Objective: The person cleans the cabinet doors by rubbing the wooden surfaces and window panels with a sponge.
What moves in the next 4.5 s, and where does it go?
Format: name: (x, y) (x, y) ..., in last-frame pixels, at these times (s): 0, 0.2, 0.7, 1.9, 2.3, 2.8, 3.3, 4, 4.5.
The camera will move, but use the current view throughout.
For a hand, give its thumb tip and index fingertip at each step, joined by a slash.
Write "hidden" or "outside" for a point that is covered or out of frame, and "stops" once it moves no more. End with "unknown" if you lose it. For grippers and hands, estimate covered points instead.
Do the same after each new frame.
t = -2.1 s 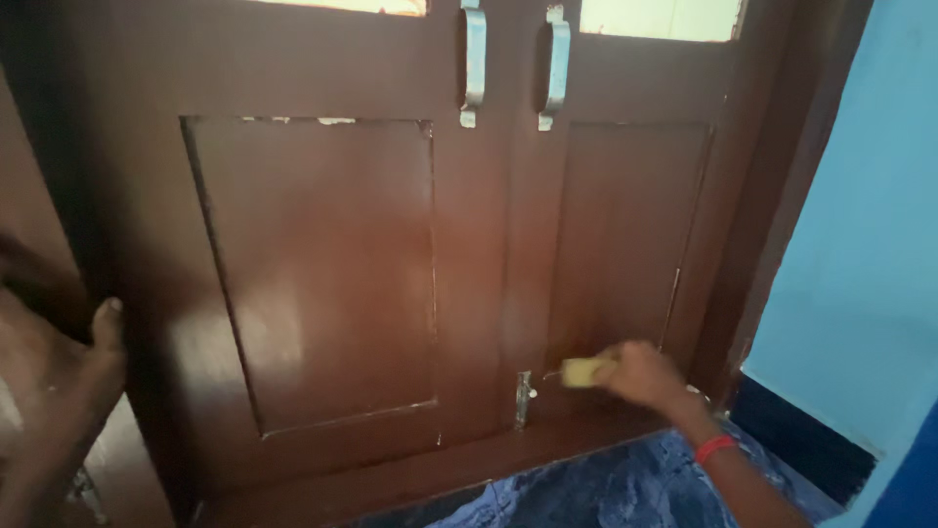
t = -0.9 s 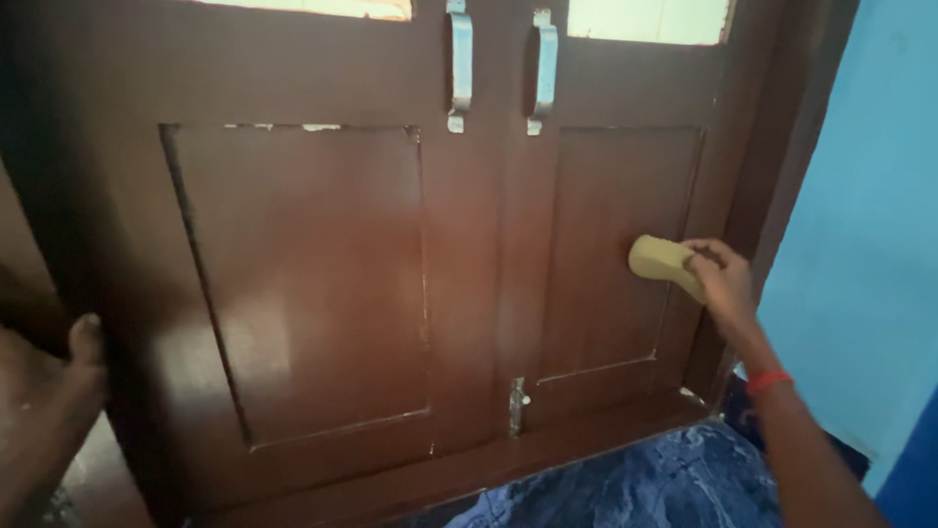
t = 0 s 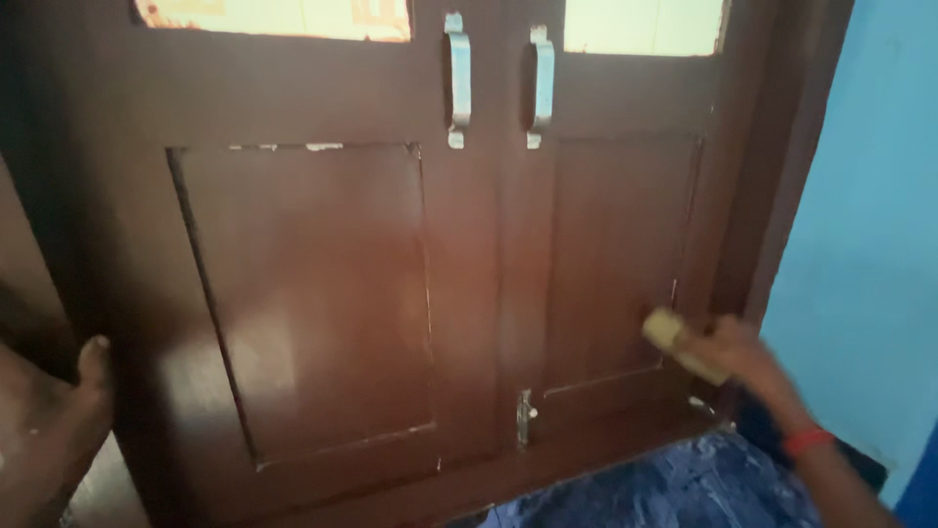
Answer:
yellow-green sponge: (684, 346) (762, 139) (717, 241) (571, 264) (577, 224) (569, 257) (526, 323) (526, 319) (544, 313)
left hand: (85, 361)/(50, 375) (63, 342)/(57, 360) (84, 338)/(61, 353) (68, 348)/(2, 355) (82, 366)/(28, 358) (75, 336)/outside (85, 338)/outside (81, 342)/outside (84, 330)/outside
right hand: (674, 324)/(688, 306) (751, 183)/(789, 144) (697, 255)/(741, 221) (561, 298)/(586, 253) (564, 248)/(590, 198) (578, 295)/(574, 234) (548, 354)/(524, 307) (557, 337)/(526, 307) (565, 352)/(531, 329)

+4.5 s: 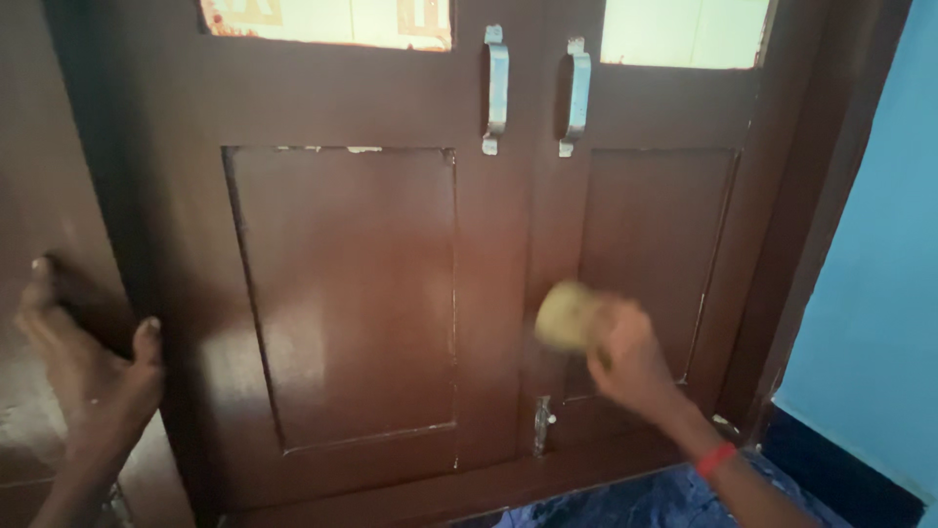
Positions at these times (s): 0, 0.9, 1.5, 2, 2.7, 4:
yellow-green sponge: (575, 320) (595, 328) (693, 209) (687, 197) (685, 303) (690, 287)
left hand: (153, 314)/(36, 260) (151, 317)/(35, 266) (152, 322)/(37, 262) (151, 321)/(43, 270) (147, 326)/(74, 313) (127, 340)/(123, 365)
right hand: (595, 360)/(562, 335) (601, 347)/(613, 295) (672, 234)/(694, 192) (656, 205)/(705, 168) (674, 283)/(720, 280) (673, 313)/(718, 291)

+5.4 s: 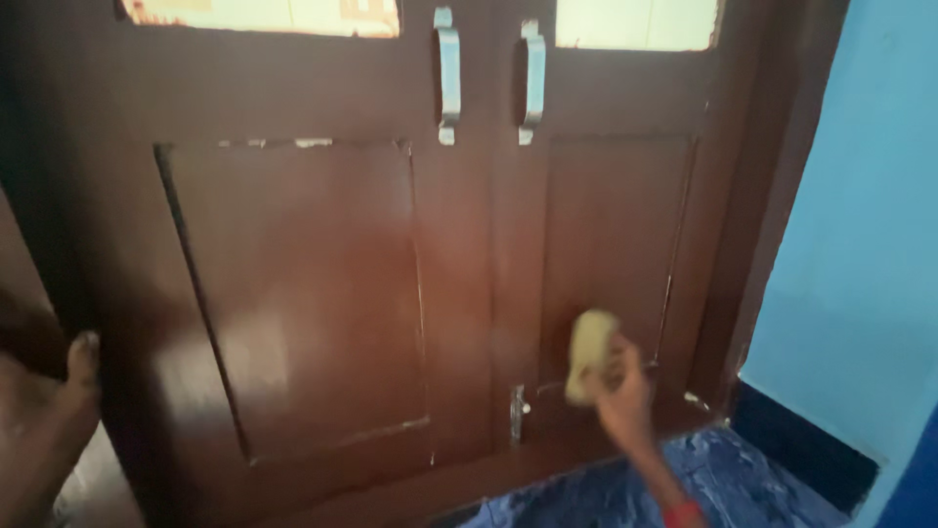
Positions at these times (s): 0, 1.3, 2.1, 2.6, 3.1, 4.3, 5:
yellow-green sponge: (592, 355) (515, 463) (467, 463) (424, 463) (355, 507) outside (51, 231)
left hand: (76, 352)/(63, 372) (89, 349)/(77, 369) (91, 334)/(9, 318) (86, 332)/outside (90, 337)/outside (84, 329)/outside (80, 350)/outside
right hand: (586, 374)/(609, 344) (548, 456)/(531, 432) (484, 484)/(489, 449) (432, 492)/(429, 458) (377, 518)/(360, 486) outside/(211, 516) (59, 267)/(78, 228)

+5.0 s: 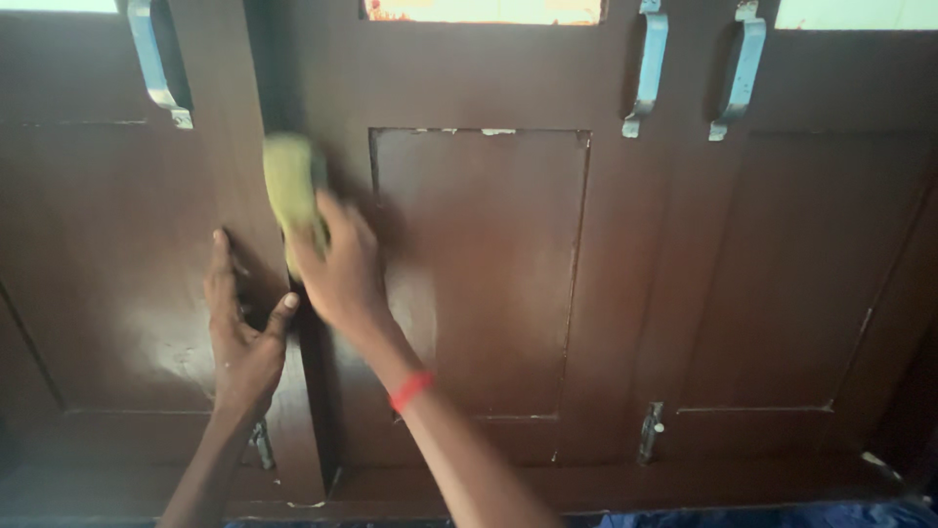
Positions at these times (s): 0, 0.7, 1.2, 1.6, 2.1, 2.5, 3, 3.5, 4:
yellow-green sponge: (296, 202) (294, 193) (286, 129) outside (318, 15) (311, 69) (324, 168) (319, 233) (355, 352)
right hand: (299, 233)/(312, 202) (294, 221)/(309, 171) (282, 156)/(304, 109) (321, 60)/outside (355, 92)/(306, 16) (358, 112)/(307, 41) (364, 210)/(326, 168) (366, 257)/(319, 209) (393, 345)/(344, 321)

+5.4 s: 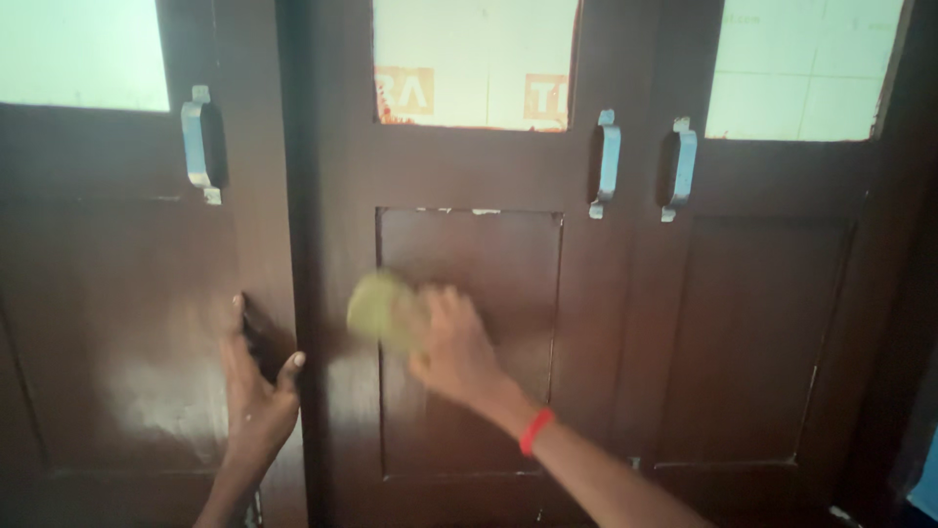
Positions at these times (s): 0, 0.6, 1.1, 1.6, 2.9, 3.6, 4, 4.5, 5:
yellow-green sponge: (385, 312) (416, 298) (536, 302) (522, 143) (618, 238) (645, 179) (601, 105) (584, 133) (581, 229)
right hand: (416, 350)/(397, 302) (438, 335)/(421, 279) (529, 326)/(565, 279) (535, 183)/(538, 122) (623, 256)/(635, 222) (652, 177)/(649, 163) (612, 134)/(629, 100) (616, 172)/(592, 140) (623, 224)/(589, 209)

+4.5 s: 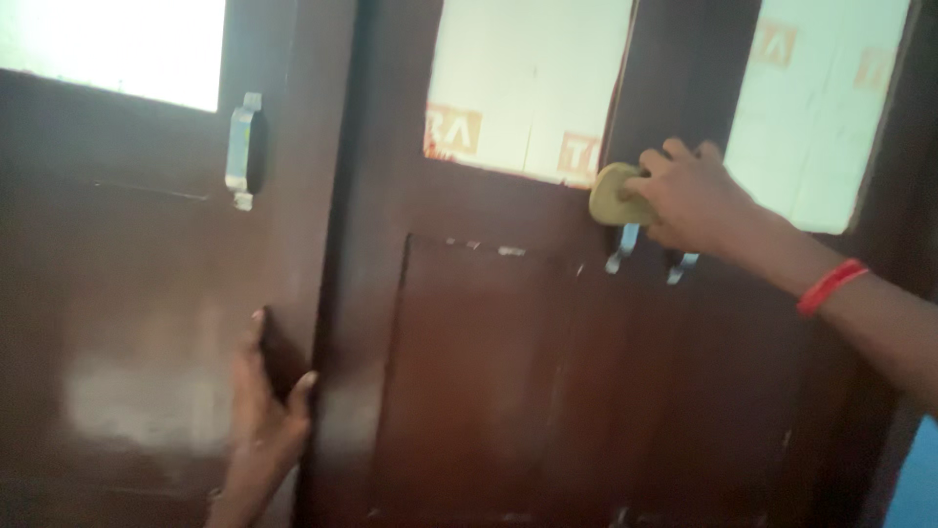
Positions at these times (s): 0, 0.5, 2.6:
yellow-green sponge: (623, 195) (608, 282) (630, 366)
left hand: (313, 374)/(258, 311) (309, 379)/(252, 315) (487, 383)/(446, 326)
right hand: (649, 235)/(629, 202) (649, 283)/(619, 264) (600, 391)/(645, 351)

